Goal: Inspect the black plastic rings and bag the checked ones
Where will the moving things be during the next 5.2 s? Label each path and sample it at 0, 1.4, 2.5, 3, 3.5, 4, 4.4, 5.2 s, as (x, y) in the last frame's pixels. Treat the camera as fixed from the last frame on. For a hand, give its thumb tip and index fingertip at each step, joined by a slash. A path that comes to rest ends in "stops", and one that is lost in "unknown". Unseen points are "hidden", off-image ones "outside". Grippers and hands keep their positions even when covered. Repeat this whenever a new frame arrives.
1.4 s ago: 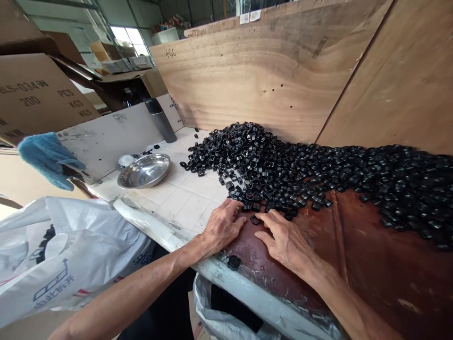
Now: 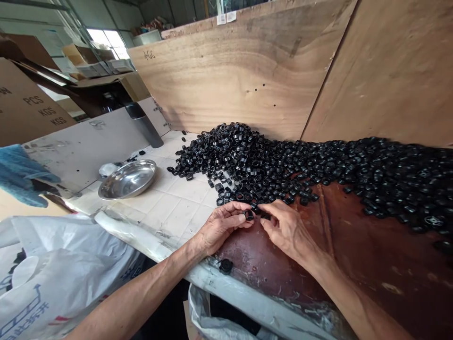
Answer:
black plastic ring: (249, 215) (251, 215) (251, 217) (250, 217) (251, 219) (245, 273) stops
left hand: (247, 218)/(249, 209) (251, 219)/(252, 212) (252, 220)/(252, 213) (252, 221)/(253, 214) (249, 225)/(253, 216) (247, 226)/(242, 229) (248, 223)/(250, 211) (247, 226)/(245, 211)
right hand: (265, 218)/(258, 211) (257, 216)/(255, 217) (255, 219)/(256, 224) (255, 218)/(256, 220) (251, 218)/(254, 222) (267, 223)/(264, 222) (265, 217)/(259, 209) (255, 221)/(251, 217)

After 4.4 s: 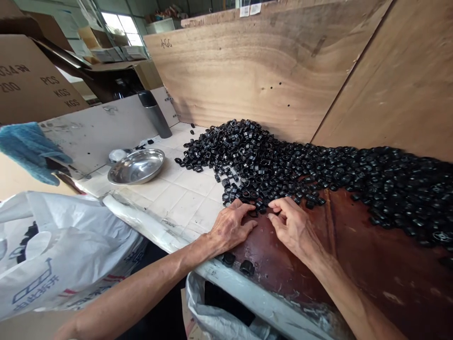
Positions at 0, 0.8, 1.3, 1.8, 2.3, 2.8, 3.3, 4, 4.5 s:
right hand: (270, 216)/(264, 208) (260, 219)/(257, 215) (259, 219)/(259, 210) (260, 218)/(257, 216) (261, 218)/(256, 217) (260, 219)/(259, 226) unknown

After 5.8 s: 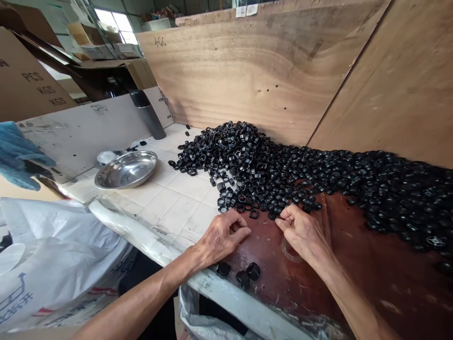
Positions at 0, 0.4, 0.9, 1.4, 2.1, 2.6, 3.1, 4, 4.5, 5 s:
black plastic ring: (253, 214) (252, 220) (257, 216) (259, 215) (258, 218) (257, 218) (253, 213) (259, 216) (263, 224) (244, 264)
left hand: (251, 231)/(249, 230) (254, 223)/(256, 216) (261, 219)/(260, 212) (261, 220)/(259, 211) (258, 222)/(260, 215) (260, 222)/(262, 215) (257, 216)/(256, 208) (257, 220)/(258, 213) (252, 228)/(264, 220) (243, 223)/(236, 224)
right hand: (276, 220)/(279, 221) (270, 220)/(268, 217) (264, 221)/(262, 212) (264, 218)/(263, 214) (262, 218)/(263, 223) (265, 218)/(261, 224) (258, 224)/(263, 230) (261, 219)/(259, 222) (262, 215)/(263, 232) (277, 218)/(271, 204)

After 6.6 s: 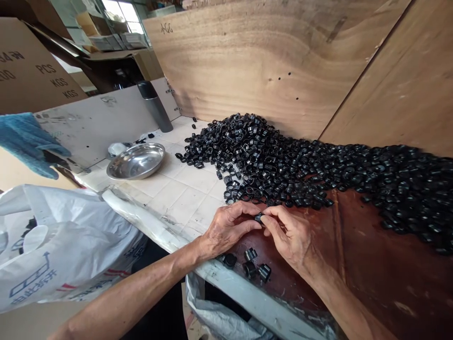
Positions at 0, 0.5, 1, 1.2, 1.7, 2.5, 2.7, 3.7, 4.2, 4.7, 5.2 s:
black plastic ring: (259, 218) (259, 214) (258, 215) (257, 220) (259, 242) stops
left hand: (260, 226)/(260, 213) (259, 220)/(257, 211) (259, 222)/(258, 212) (257, 228)/(261, 219) (260, 215)/(260, 206) (255, 219)/(261, 207) (255, 219)/(265, 208) (267, 224)/(264, 211) stops
right hand: (265, 218)/(262, 217) (268, 215)/(264, 224) (264, 220)/(262, 219) (262, 219)/(264, 235) (276, 213)/(270, 197) (267, 217)/(267, 211) (267, 217)/(264, 213) (268, 217)/(268, 212) (270, 216)/(270, 208) (271, 215)/(267, 213) (271, 212)/(268, 221)

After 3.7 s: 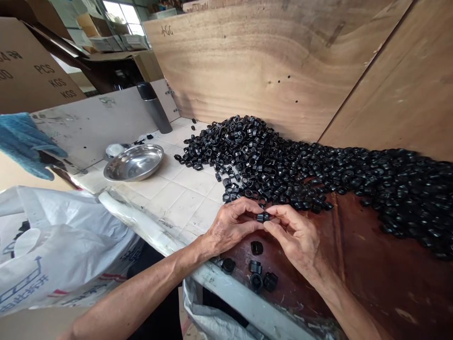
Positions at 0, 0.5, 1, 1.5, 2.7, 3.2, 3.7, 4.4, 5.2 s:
black plastic ring: (263, 217) (264, 217) (263, 219) (264, 222) (261, 216) (261, 239) (245, 255) stops
left hand: (265, 228)/(263, 215) (262, 225)/(263, 213) (264, 227)/(265, 216) (263, 228)/(267, 218) (259, 221)/(263, 212) (265, 242)/(265, 235) (259, 217)/(264, 211) (260, 220)/(262, 209) (263, 222)/(262, 211)
right hand: (267, 222)/(267, 216) (269, 220)/(269, 212) (270, 219)/(266, 217) (270, 216)/(267, 225) (265, 225)/(268, 228) (267, 217)/(271, 231) (274, 216)/(272, 212) (267, 220)/(270, 216) (271, 216)/(267, 212)

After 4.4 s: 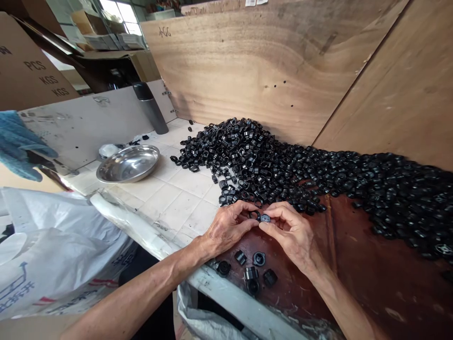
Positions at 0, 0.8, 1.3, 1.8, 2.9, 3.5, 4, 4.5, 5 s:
black plastic ring: (256, 216) (259, 218) (259, 217) (261, 223) (257, 223) (257, 246) stops
left hand: (256, 222)/(257, 211) (258, 224)/(258, 213) (257, 224)/(257, 213) (261, 230)/(262, 219) (257, 228)/(260, 222) (258, 213)/(262, 215) (259, 220)/(263, 207) (263, 218)/(269, 209) (270, 218)/(273, 210)
right hand: (263, 222)/(265, 218) (267, 218)/(263, 215) (265, 219)/(263, 215) (267, 217)/(264, 220) (259, 223)/(260, 227) (279, 215)/(275, 211) (272, 215)/(270, 211) (274, 212)/(271, 210) (277, 214)/(272, 211)

